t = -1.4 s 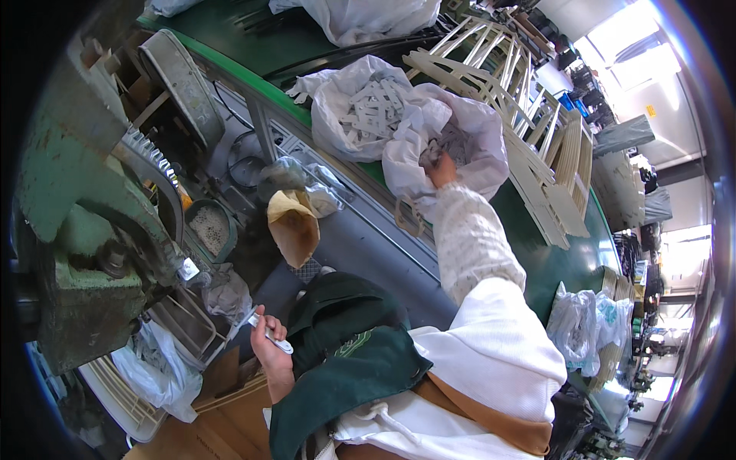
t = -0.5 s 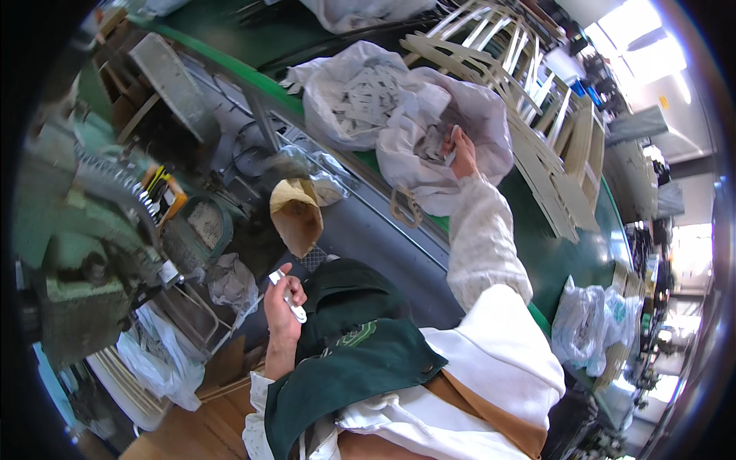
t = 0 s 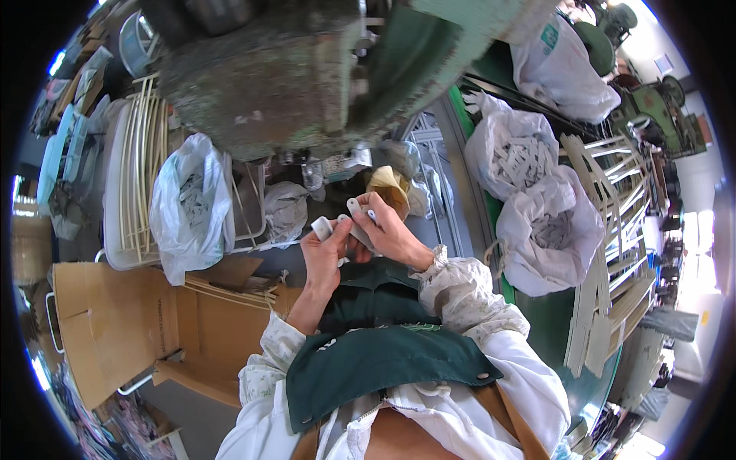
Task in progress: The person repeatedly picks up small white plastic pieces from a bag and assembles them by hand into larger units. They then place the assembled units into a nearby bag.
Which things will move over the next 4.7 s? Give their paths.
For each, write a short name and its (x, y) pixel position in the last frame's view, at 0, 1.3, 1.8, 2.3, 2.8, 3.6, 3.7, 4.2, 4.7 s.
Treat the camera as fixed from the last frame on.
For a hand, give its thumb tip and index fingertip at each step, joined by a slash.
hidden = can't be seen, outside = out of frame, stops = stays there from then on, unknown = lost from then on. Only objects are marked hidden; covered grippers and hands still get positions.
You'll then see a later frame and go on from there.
white strip with holes: (324, 230) (296, 226) (294, 197) (294, 171) (295, 176) (297, 184) (296, 183) (425, 128) hidden
white strip with rounded end: (358, 231) (320, 194) (317, 193) (320, 185) (323, 190) (322, 186) (322, 185) (445, 146) hidden
white strip with holes: hidden hidden (282, 217) (280, 174) (280, 173) (279, 195) (277, 193) (274, 246) (302, 208)
white strip with rounded end: (359, 212) hidden hidden (343, 176) (342, 181) (352, 181) (352, 181) (466, 157) (326, 176)
left hand: (347, 220)/(349, 228) (282, 208)/(303, 201) (294, 201)/(291, 199) (299, 172)/(296, 179) (297, 169)/(292, 177) (295, 185)/(292, 189) (294, 184)/(291, 188) (274, 232)/(278, 224) (314, 180)/(315, 197)
right hand: (357, 214)/(358, 208) (329, 168)/(319, 166) (323, 161)/(328, 158) (323, 192)/(331, 196) (327, 193)/(328, 198) (330, 194)/(333, 199) (330, 194)/(334, 200) (447, 155)/(443, 163) (325, 180)/(323, 183)

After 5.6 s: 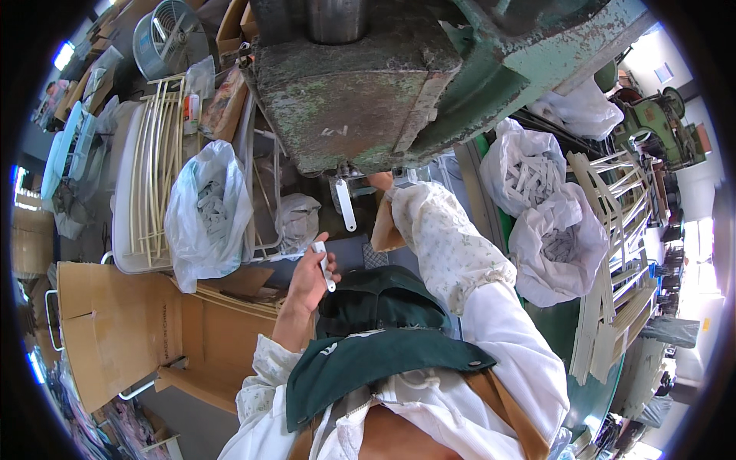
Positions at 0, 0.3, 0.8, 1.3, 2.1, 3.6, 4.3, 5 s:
pinkish-white woven sack of strips: (558, 244) (558, 244) (558, 244) (558, 244) (558, 244) (544, 244) (544, 234) (566, 199)
white strip with holes: (324, 266) (315, 237) (306, 205) (323, 191) (328, 195) hidden hidden hidden
left hand: (322, 252)/(331, 241) (317, 230)/(321, 219) (307, 209)/(306, 193) (323, 190)/(328, 175) (324, 195)/(325, 203) (520, 257)/(510, 262) (540, 248)/(530, 240) (545, 228)/(534, 215)
right hand: (355, 159)/(357, 153) (362, 163)/(363, 154) (345, 187)/(347, 175) (349, 184)/(352, 175) (356, 209)/(358, 216) (530, 270)/(534, 268) (555, 264)/(553, 259) (551, 250)/(549, 244)

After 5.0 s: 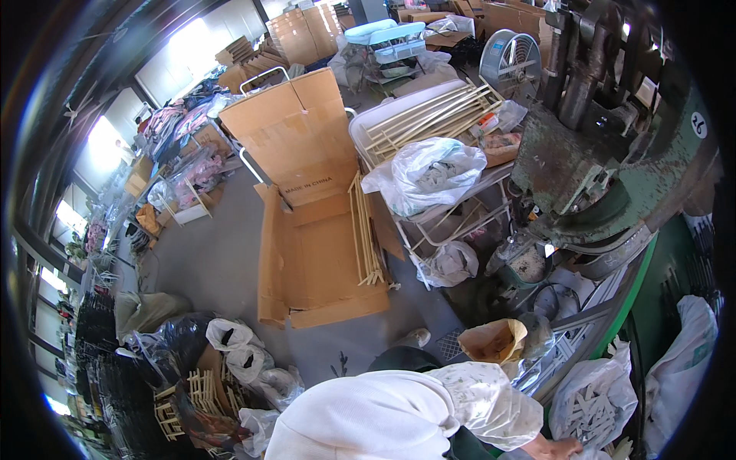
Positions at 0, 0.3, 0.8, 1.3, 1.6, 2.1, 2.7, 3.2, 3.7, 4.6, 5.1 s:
pinkish-white woven sack of strips: (584, 455) (560, 438) outside stops
white strip with rounded end: hidden hidden hidden (488, 385) (481, 371) (463, 197) (464, 274) (505, 252) (503, 252) (507, 254) (509, 244)
bunch of white strips: hidden hidden hidden hidden (436, 172) (431, 171) (431, 246) (465, 255) (461, 258) (464, 258) (465, 266)
left hand: (546, 458)/(553, 443) (545, 447)/(549, 436) (430, 217)/(431, 217) (450, 188)/(442, 177) (435, 176)/(431, 170) (424, 176)/(428, 177) (443, 248)/(448, 249) (476, 256)/(484, 257) (471, 261)/(480, 262) (478, 255)/(481, 257) (478, 259)/(481, 261)
right hand: (534, 458)/(538, 456) (539, 454)/(545, 450) (533, 427)/(535, 418) (485, 380)/(484, 376) (479, 365)/(478, 360) (457, 189)/(459, 192) (474, 272)/(481, 252) (506, 247)/(514, 246) (507, 244)/(509, 246) (513, 248)/(517, 245) (520, 253)/(523, 252)

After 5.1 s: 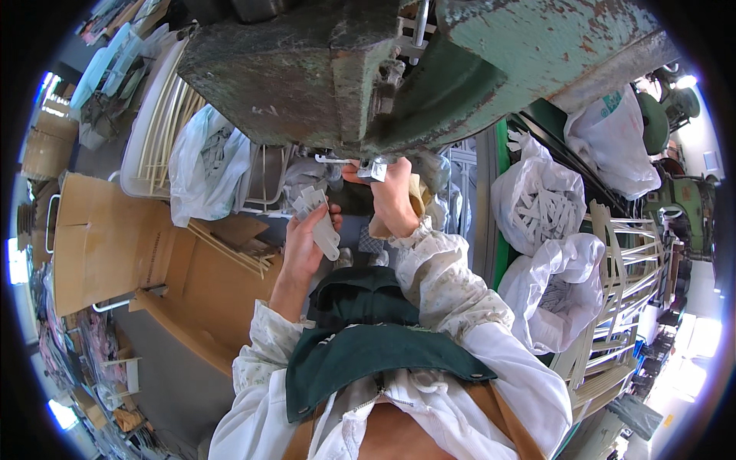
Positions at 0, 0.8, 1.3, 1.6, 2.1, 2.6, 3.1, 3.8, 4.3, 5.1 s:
white strip with rounded end: (338, 161) (352, 174) (352, 174) (354, 176) (342, 173) (342, 178) (342, 178) (336, 175) (557, 246) hidden
bunch of white strips: (319, 222) (333, 286) (307, 236) (300, 215) (302, 235) (295, 181) (302, 171) (286, 166) (273, 238) (454, 207)
white strip with holes: hidden hidden (322, 222) (319, 198) (310, 213) (314, 175) (323, 172) (313, 168) (564, 231) hidden
left hand: (323, 205)/(327, 200) (340, 279)/(353, 272) (312, 232)/(325, 234) (311, 204)/(323, 203) (311, 220)/(327, 221) (308, 181)/(313, 184) (316, 179)/(319, 184) (303, 174)/(307, 175) (292, 225)/(292, 228) (474, 203)/(465, 207)
right hand: (356, 160)/(359, 155) (361, 142)/(365, 140) (364, 143)/(364, 139) (336, 157)/(340, 163) (335, 210)/(330, 206) (342, 188)/(346, 193) (345, 184)/(344, 197) (343, 188)/(342, 199) (546, 242)/(537, 240) (555, 266)/(553, 265)

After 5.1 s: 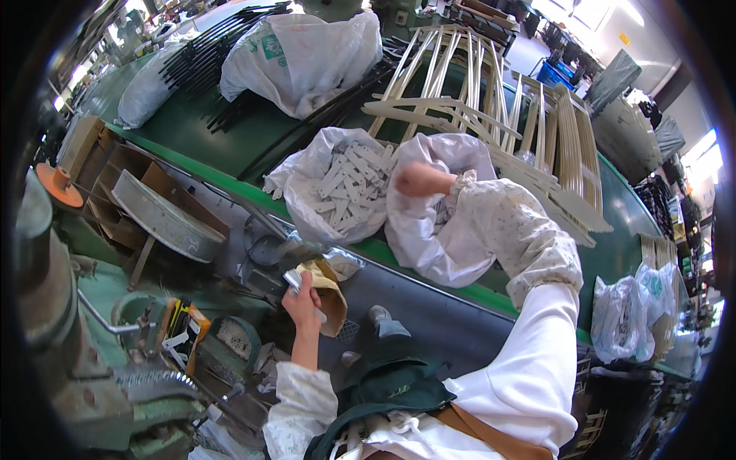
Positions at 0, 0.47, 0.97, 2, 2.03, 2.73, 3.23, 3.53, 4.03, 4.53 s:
white woven sack of hinged strips: (337, 185) (333, 185) (337, 180) (341, 153) (339, 148) (337, 163) stops
bunch of white strips: (305, 294) (329, 249) (329, 236) (264, 183) (259, 183) (365, 241) (383, 263) (359, 291) (341, 313) (346, 312)
bunch of white rounded strips: hidden hidden hidden hidden hidden hidden hidden hidden (429, 223) (418, 243)
left hand: (308, 273)/(310, 282) (328, 231)/(325, 240) (335, 219)/(333, 229) (275, 161)/(273, 169) (271, 162)/(269, 170) (377, 231)/(367, 217) (381, 269)/(375, 260) (377, 289)/(373, 287) (359, 305)/(357, 306) (362, 300)/(363, 299)
right hand: (412, 191)/(412, 191) (381, 147)/(376, 139) (392, 180)/(386, 168) (403, 130)/(406, 126) (410, 128)/(413, 123) (467, 228)/(462, 223) (426, 245)/(428, 231) (420, 251)/(417, 236) (431, 232)/(428, 224) (421, 244)/(418, 260)

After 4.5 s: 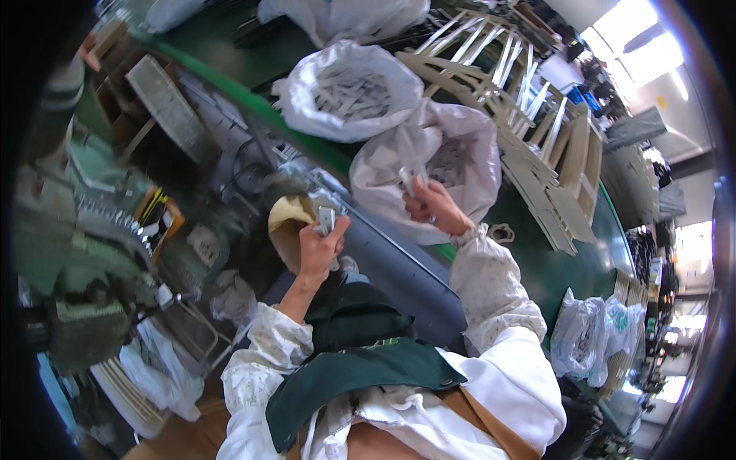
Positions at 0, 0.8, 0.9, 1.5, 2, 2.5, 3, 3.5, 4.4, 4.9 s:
bunch of white strips: (327, 230) (230, 351) (232, 350) (195, 337) (182, 314) (203, 330) (223, 336) (230, 331) (231, 358) (194, 360)
bunch of white rounded strips: (414, 181) (268, 330) (257, 326) hidden hidden hidden hidden (222, 294) (222, 319) (212, 284)
white strip with rounded end: hidden (248, 339) (238, 334) (206, 319) (195, 298) (198, 305) (205, 298) (192, 308) stops
left hand: (346, 220)/(347, 221) (240, 338)/(245, 335) (239, 337)/(243, 337) (197, 321)/(203, 323) (187, 299)/(192, 299) (199, 314)/(199, 309) (215, 331)/(218, 322) (240, 338)/(244, 338) (229, 350)/(243, 346) (197, 347)/(203, 341)
right hand: (417, 182)/(409, 197) (255, 337)/(261, 337) (244, 334)/(250, 335) (205, 243)/(205, 234) (200, 237)/(201, 232) (198, 270)/(198, 272) (190, 282)/(196, 278) (217, 318)/(222, 309) (224, 340)/(217, 331) (203, 312)/(209, 302)

